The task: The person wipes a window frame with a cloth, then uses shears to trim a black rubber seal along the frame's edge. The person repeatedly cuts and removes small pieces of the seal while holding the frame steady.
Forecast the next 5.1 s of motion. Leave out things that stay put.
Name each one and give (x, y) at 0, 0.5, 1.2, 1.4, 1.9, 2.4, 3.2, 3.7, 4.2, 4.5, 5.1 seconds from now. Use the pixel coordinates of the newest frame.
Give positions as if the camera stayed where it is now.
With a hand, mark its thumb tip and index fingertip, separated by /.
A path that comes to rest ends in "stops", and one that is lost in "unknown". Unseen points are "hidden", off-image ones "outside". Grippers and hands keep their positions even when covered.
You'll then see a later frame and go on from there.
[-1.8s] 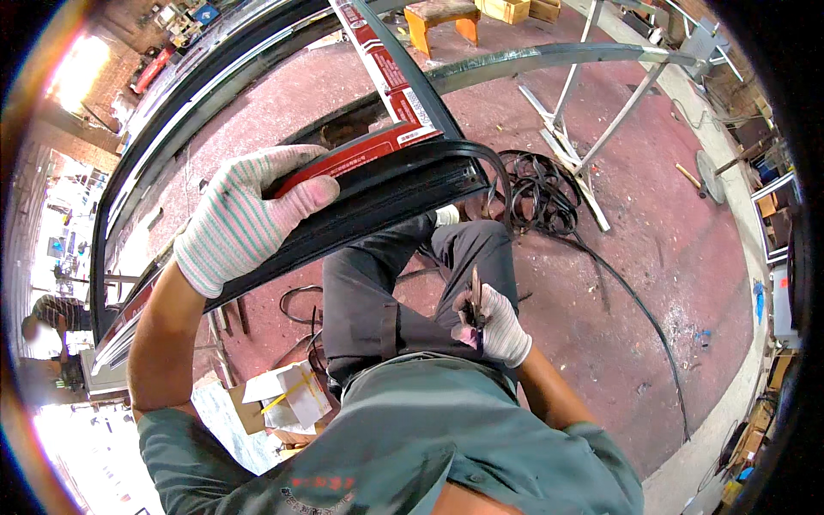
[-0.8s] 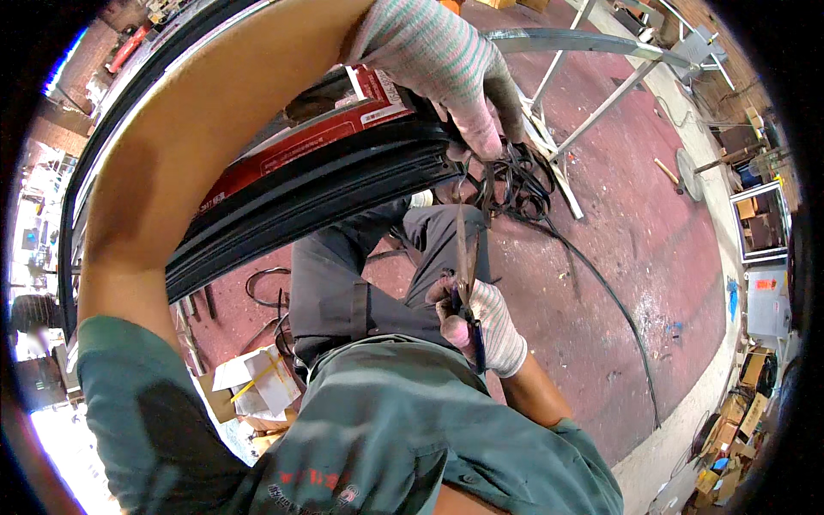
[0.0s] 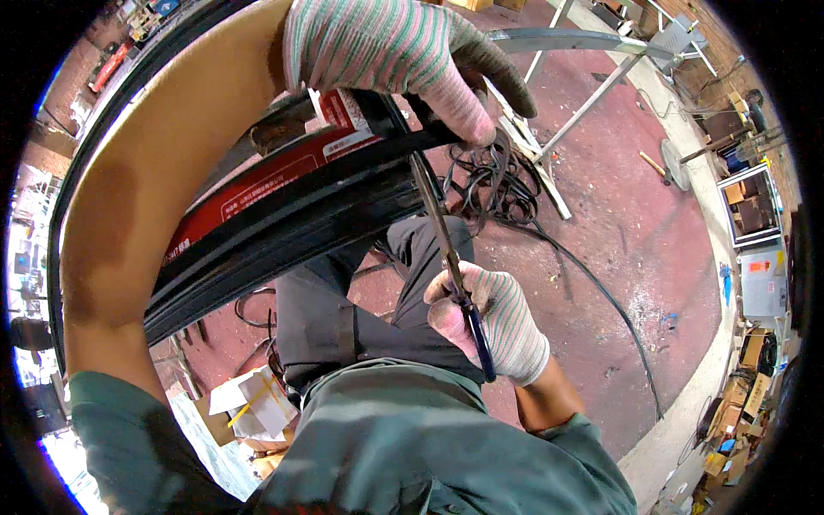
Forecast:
large metal shears: (455, 268) (447, 259) (448, 260) (448, 259) (448, 258) (450, 265) (597, 280) (667, 257) (597, 310) (556, 335) (539, 310)
long black rubber seal strip: (489, 139) (485, 142) (486, 145) (488, 144) (489, 144) (483, 142) (595, 199) (610, 275) (568, 285) (516, 320) (543, 330)
left hand: (504, 148)/(533, 127) (509, 153)/(539, 131) (518, 150)/(551, 123) (499, 151)/(532, 117) (500, 150)/(538, 122) (493, 154)/(524, 118) (481, 100)/outside (617, 333)/(597, 199) (417, 266)/(441, 173) (403, 407)/(395, 309) (515, 294)/(516, 253)
right hand: (424, 312)/(437, 301) (416, 310)/(429, 299) (409, 310)/(429, 301) (412, 305)/(432, 300) (410, 301)/(433, 303) (431, 306)/(434, 304) (550, 278)/(554, 262) (601, 309)/(597, 281) (576, 311)/(586, 312) (552, 335)/(558, 338) (575, 338)/(487, 334)

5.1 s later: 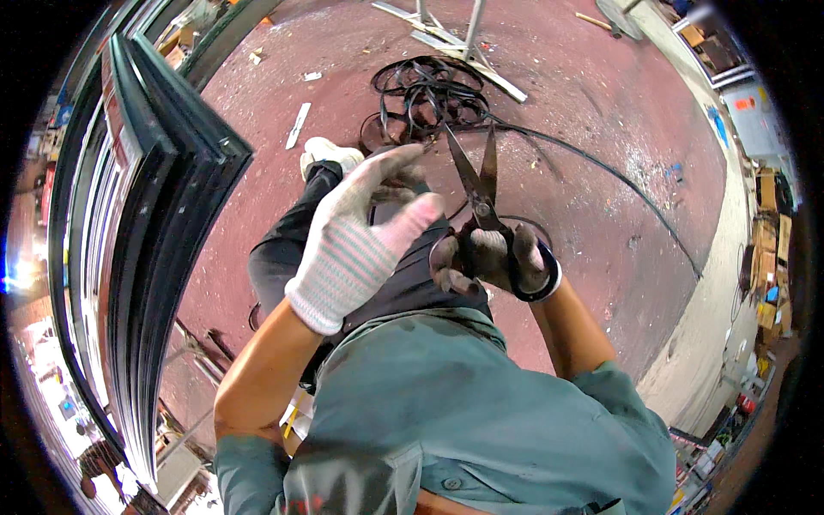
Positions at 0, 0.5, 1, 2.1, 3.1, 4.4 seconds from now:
large metal shears: (483, 210) (460, 245) (488, 226) (460, 245) (460, 229) (488, 193)
left hand: (432, 205)/(416, 158) (385, 143)/(388, 155) (471, 213)/(465, 188) (414, 159)/(425, 156) (446, 188)/(424, 154) (360, 203)/(369, 186)
right hand: (540, 229)/(437, 260) (513, 242)/(435, 282) (556, 228)/(448, 293) (527, 253)/(432, 315) (439, 255)/(433, 237) (466, 210)/(475, 180)

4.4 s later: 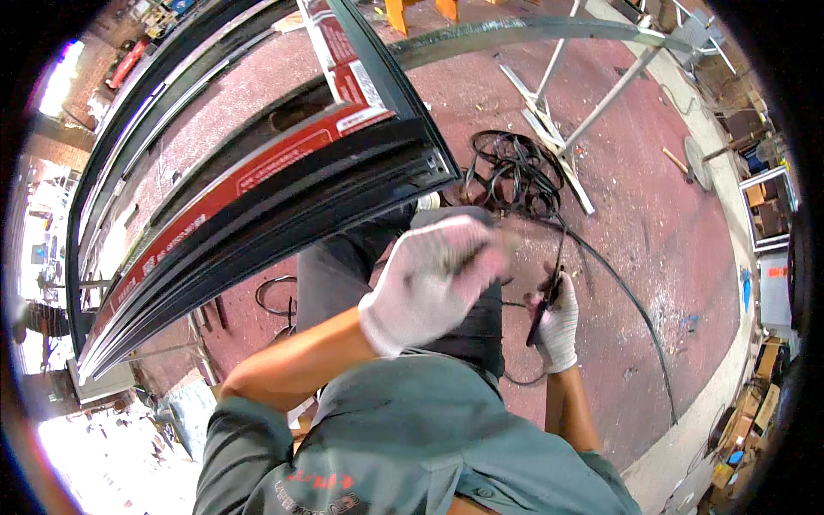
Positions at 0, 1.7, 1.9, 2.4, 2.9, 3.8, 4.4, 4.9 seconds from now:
large metal shears: (552, 286) (544, 224) (540, 219) (550, 228) (558, 248) (550, 262) (519, 248) (499, 258)
black rubber frame seal: (360, 144) (250, 183) (261, 190) (288, 203) hidden hidden (358, 178) (357, 145)
left hand: (501, 257)/(510, 247) (228, 195)/(192, 159) (203, 239)/(210, 162) (352, 180)/(340, 165) (449, 370)/(488, 343) (407, 275)/(429, 199) (379, 230)/(390, 157) (380, 191)/(363, 164)
right hand: (529, 292)/(546, 271) (533, 247)/(492, 238) (530, 249)/(490, 235) (542, 255)/(490, 241) (547, 267)/(496, 256) (546, 291)/(501, 266) (520, 247)/(461, 265) (473, 309)/(467, 286)

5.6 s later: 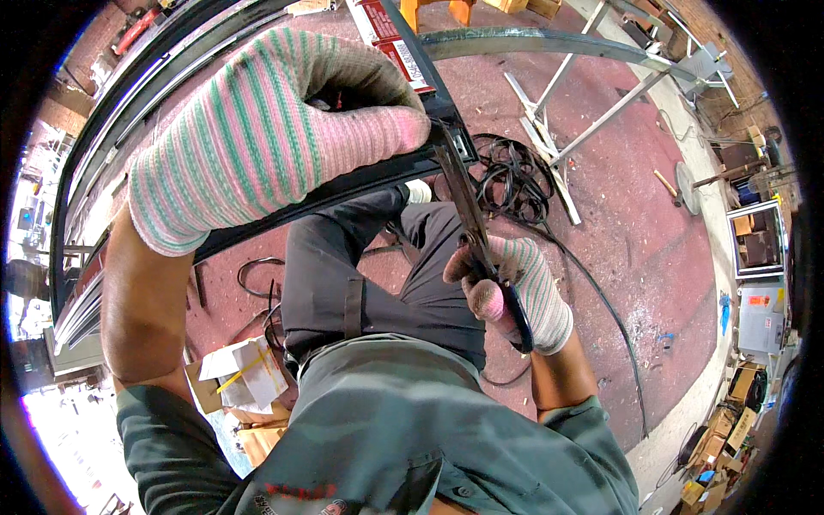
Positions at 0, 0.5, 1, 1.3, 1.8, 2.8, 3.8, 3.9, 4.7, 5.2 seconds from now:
black window frame with red tape: (322, 193) (322, 193) (322, 193) (322, 193) (322, 193) (322, 193) (322, 193) (322, 193) (371, 98) (378, 96)
black rubber frame seal: (386, 103) (386, 105) (422, 128) (421, 128) (424, 125) (422, 128) (391, 123) (384, 116) (424, 110) (432, 105)
left hand: (415, 136)/(399, 121) (416, 136)/(393, 123) (415, 151)/(385, 136) (413, 148)/(386, 136) (419, 147)/(393, 137) (416, 150)/(391, 134) (401, 146)/(390, 110) (400, 135)/(392, 106) (424, 108)/(390, 33) (424, 108)/(408, 29)
right hand: (456, 300)/(461, 281) (453, 305)/(461, 278) (458, 313)/(463, 289) (447, 311)/(461, 289) (444, 303)/(452, 280) (436, 286)/(447, 281) (477, 274)/(457, 284) (475, 275)/(457, 285) (468, 278)/(454, 290) (469, 277)/(454, 291)

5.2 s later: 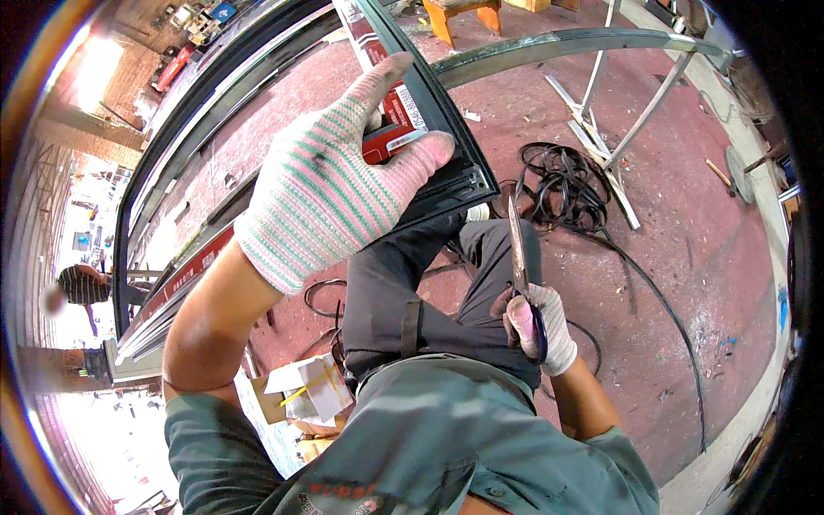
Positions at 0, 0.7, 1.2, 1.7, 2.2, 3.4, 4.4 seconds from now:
large metal shears: (521, 279) (526, 286) (529, 290) (531, 286) (542, 290) (579, 251) (528, 273)
black window frame with red tape: (386, 148) (340, 176) (321, 183) (318, 181) (293, 219) (260, 262) (234, 285)
black rubber frame seal: (444, 144) (410, 162) (379, 176) (392, 166) (363, 183) hidden hidden
left hand: (435, 150)/(407, 69) (405, 168)/(363, 121) (340, 193)/(322, 166) (369, 178)/(345, 154) (273, 228)/(263, 199) (274, 291)/(237, 227) (270, 326)/(245, 258)
right hand: (508, 303)/(501, 314) (513, 309)/(505, 319) (515, 308)/(507, 318) (521, 304)/(508, 317) (532, 301)/(518, 321) (574, 280)/(550, 276) (526, 285)/(499, 303)

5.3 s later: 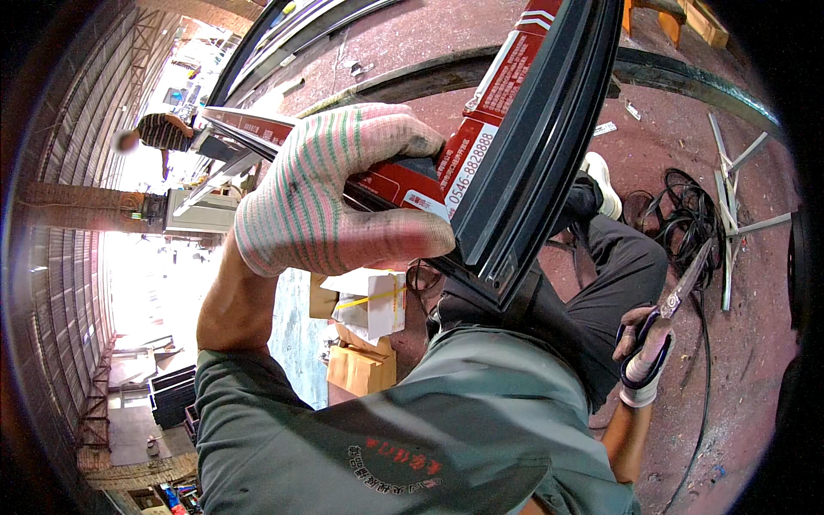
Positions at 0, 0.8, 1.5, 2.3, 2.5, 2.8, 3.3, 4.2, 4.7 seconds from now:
large metal shears: (669, 305) (672, 296) (651, 307) (642, 315) (642, 321) (650, 327) (657, 336) (643, 374) (582, 365)
black window frame with red tape: (386, 183) (371, 172) (385, 164) (444, 188) (467, 192) (470, 194) (548, 179) (316, 169) (434, 182)
left hand: (437, 254)/(436, 154) (401, 226)/(399, 130) (405, 206)/(388, 120) (486, 254)/(481, 127) (514, 258)/(511, 135) (531, 256)/(514, 135) (517, 247)/(533, 230) (496, 315)/(530, 248) (498, 260)/(498, 213)
right hand: (667, 321)/(629, 319) (664, 315)/(625, 315) (630, 344)/(603, 316) (617, 347)/(597, 318) (619, 356)/(596, 316) (621, 351)/(602, 323) (635, 368)/(612, 329) (619, 403)/(591, 350) (516, 392)/(548, 357)

